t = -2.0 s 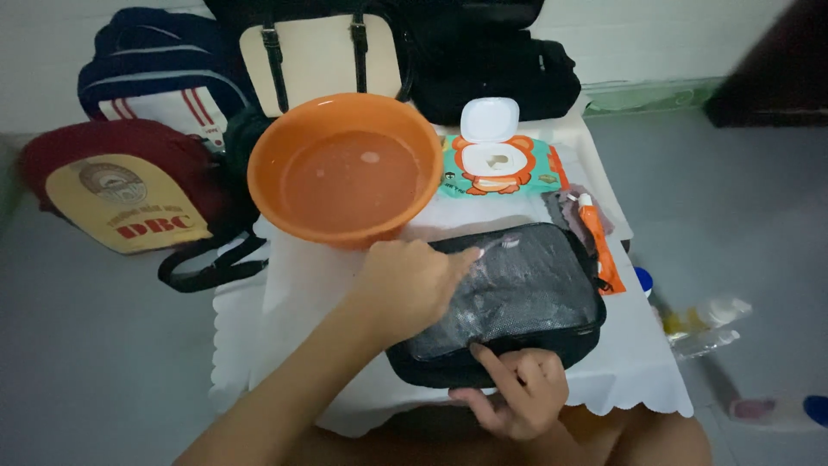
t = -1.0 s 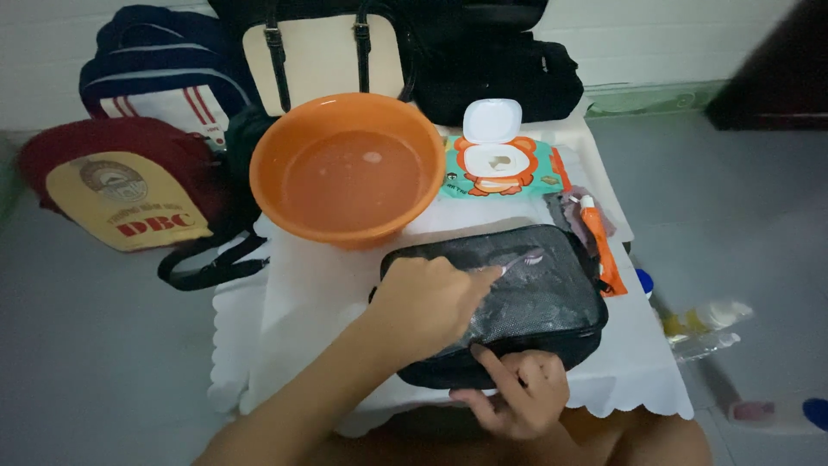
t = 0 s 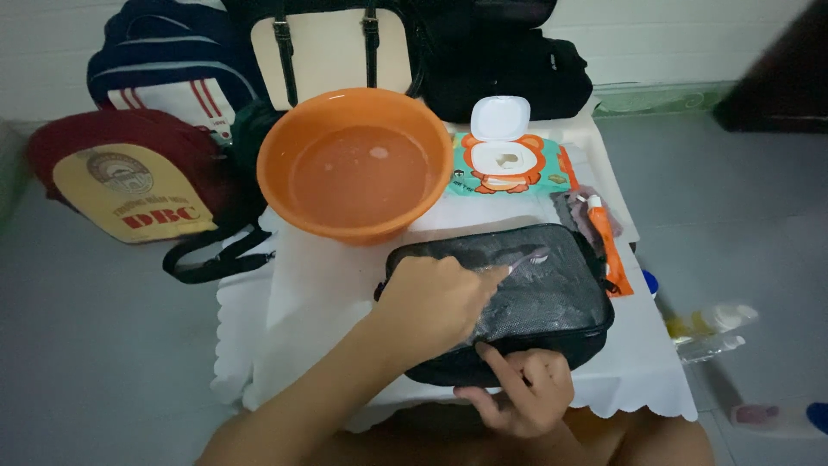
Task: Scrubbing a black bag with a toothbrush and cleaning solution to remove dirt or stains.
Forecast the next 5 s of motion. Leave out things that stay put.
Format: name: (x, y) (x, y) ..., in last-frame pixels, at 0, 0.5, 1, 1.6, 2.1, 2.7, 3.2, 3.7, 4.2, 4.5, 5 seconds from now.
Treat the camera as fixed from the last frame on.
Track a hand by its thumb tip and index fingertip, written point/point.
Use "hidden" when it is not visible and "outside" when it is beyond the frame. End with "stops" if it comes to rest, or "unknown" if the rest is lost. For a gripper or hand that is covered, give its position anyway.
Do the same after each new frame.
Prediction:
pink and white toothbrush: (516, 265) (525, 285) (510, 275) (512, 277) (511, 277) (510, 277) (510, 278) (510, 277) (512, 277) (497, 265) (501, 236)
left hand: (476, 297)/(501, 263) (483, 310)/(516, 278) (474, 294)/(494, 270) (473, 307)/(494, 276) (476, 305)/(497, 271) (473, 305)/(493, 276) (475, 304)/(497, 273) (476, 303)/(494, 276) (477, 306)/(497, 279) (465, 293)/(487, 266) (471, 274)/(492, 242)

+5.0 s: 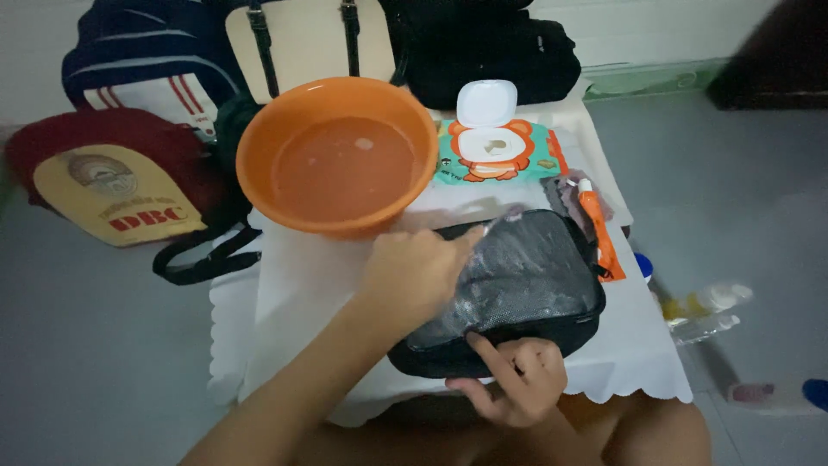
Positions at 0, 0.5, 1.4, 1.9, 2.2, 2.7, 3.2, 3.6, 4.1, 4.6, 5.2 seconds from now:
pink and white toothbrush: (490, 227) (520, 231) (444, 282) (401, 294) (387, 312) (370, 296) (365, 286) (362, 276) (380, 294) (432, 325) (537, 336)
left hand: (461, 266)/(482, 233) (483, 270)/(515, 232) (397, 296)/(430, 265) (358, 318)/(383, 291) (338, 353)/(365, 311) (329, 351)/(360, 307) (318, 337)/(348, 299) (320, 325)/(347, 287) (341, 342)/(364, 305) (391, 389)/(415, 340) (484, 432)/(417, 337)
right hand: (445, 376)/(473, 336) (444, 377)/(473, 337) (443, 376)/(472, 338) (443, 374)/(471, 336) (444, 374)/(471, 336) (442, 373)/(466, 334) (443, 375)/(465, 337) (445, 376)/(467, 338) (447, 375)/(470, 338) (462, 384)/(475, 345) (527, 371)/(504, 367)

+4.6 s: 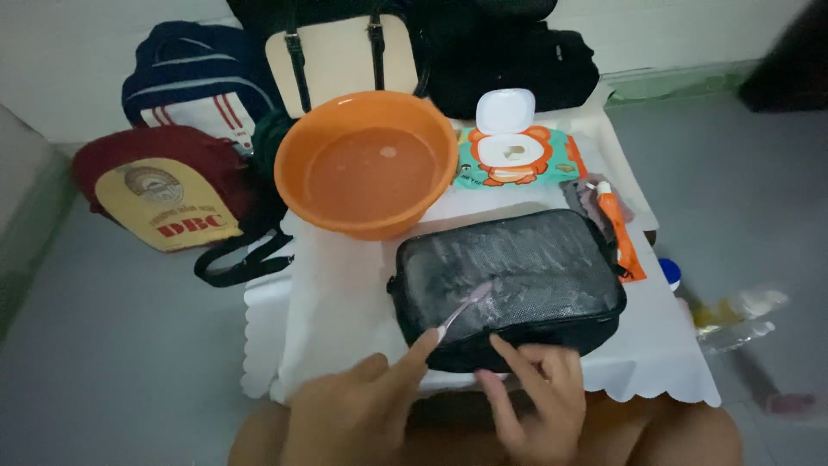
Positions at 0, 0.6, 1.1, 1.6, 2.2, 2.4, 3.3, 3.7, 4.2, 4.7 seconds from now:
pink and white toothbrush: (449, 322) (553, 336) (488, 337) (468, 338) (494, 346) (567, 312) (556, 298) (530, 308) (544, 279) (550, 267)
left hand: (410, 384)/(432, 336) (500, 427)/(435, 335) (463, 354)/(388, 272) stops
right hand: (479, 382)/(491, 344) (543, 370)/(520, 366) (521, 395)/(508, 357) (505, 392)/(488, 364) (532, 394)/(516, 363) (584, 365)/(568, 335) (554, 353)/(533, 325) (548, 344)/(533, 321) (553, 336)/(535, 312) (556, 302)/(565, 331)

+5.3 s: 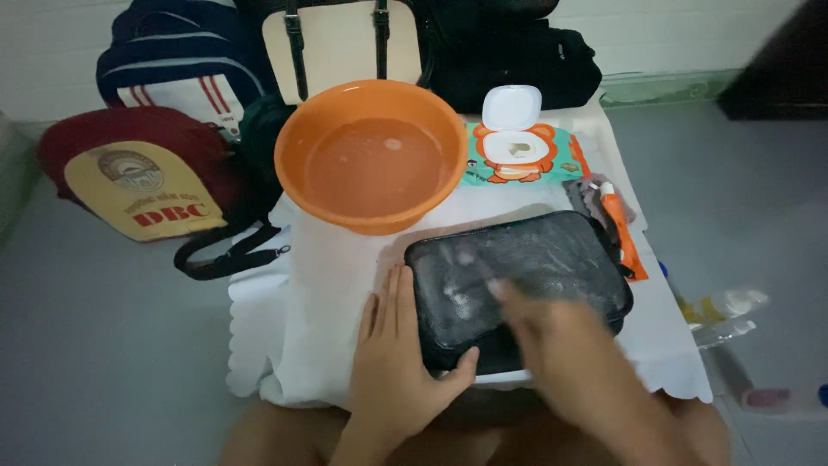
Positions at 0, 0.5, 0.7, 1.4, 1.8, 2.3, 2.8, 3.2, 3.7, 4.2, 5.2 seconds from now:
pink and white toothbrush: (489, 278) (466, 288) (479, 313) (450, 273) (479, 272) (477, 294) (492, 307) (532, 328) (592, 327) (591, 330) (608, 302)
right hand: (524, 332)/(503, 311) (494, 329)/(480, 318) (510, 347)/(485, 336) (476, 310)/(472, 318) (504, 314)/(489, 296) (512, 335)/(491, 310) (529, 361)/(505, 326) (527, 413)/(505, 377) (593, 400)/(563, 345) (551, 392)/(543, 357) (619, 362)/(603, 326)

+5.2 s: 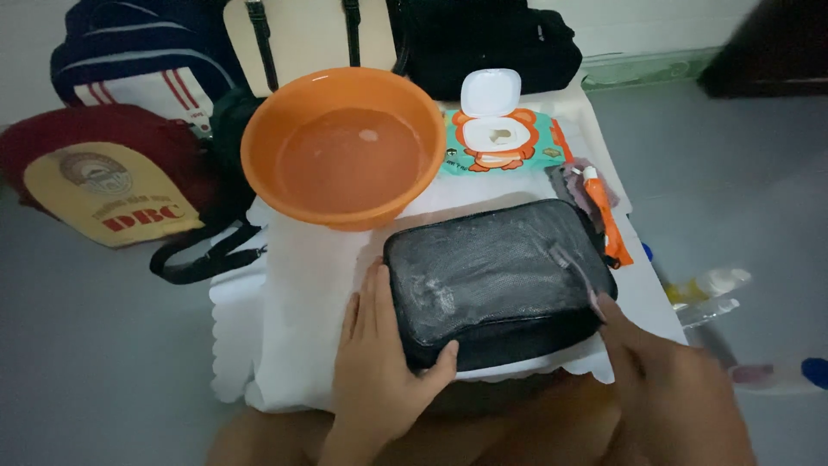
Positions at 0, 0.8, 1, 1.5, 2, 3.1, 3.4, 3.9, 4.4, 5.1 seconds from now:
pink and white toothbrush: (589, 290) (543, 314) (574, 306) (525, 306) (511, 309) (503, 263) (507, 256) (474, 255) (443, 288) (550, 261)
right hand: (600, 350)/(585, 314) (571, 374)/(545, 329) (594, 358)/(580, 328) (571, 363)/(549, 320) (555, 362)/(526, 322) (529, 312)/(509, 283) (526, 305)/(506, 280) (505, 308)/(484, 279) (477, 338)/(456, 301) (565, 309)/(551, 295)

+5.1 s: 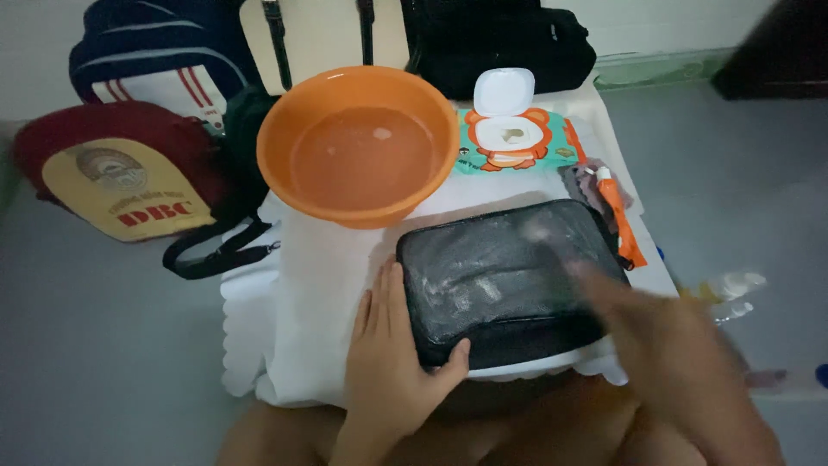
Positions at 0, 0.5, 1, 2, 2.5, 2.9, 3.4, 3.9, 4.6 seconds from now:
pink and white toothbrush: (565, 260) (567, 260) (550, 301) (520, 331) (499, 344) (548, 347) (580, 334) (633, 325) (582, 341)
right hand: (580, 309)/(565, 295) (589, 312)/(567, 286) (569, 364)/(542, 329) (583, 393)/(550, 358) (541, 395)/(611, 308) (583, 413)/(566, 375) (618, 383)/(607, 370) (649, 395)/(635, 362) (620, 392)/(603, 371)

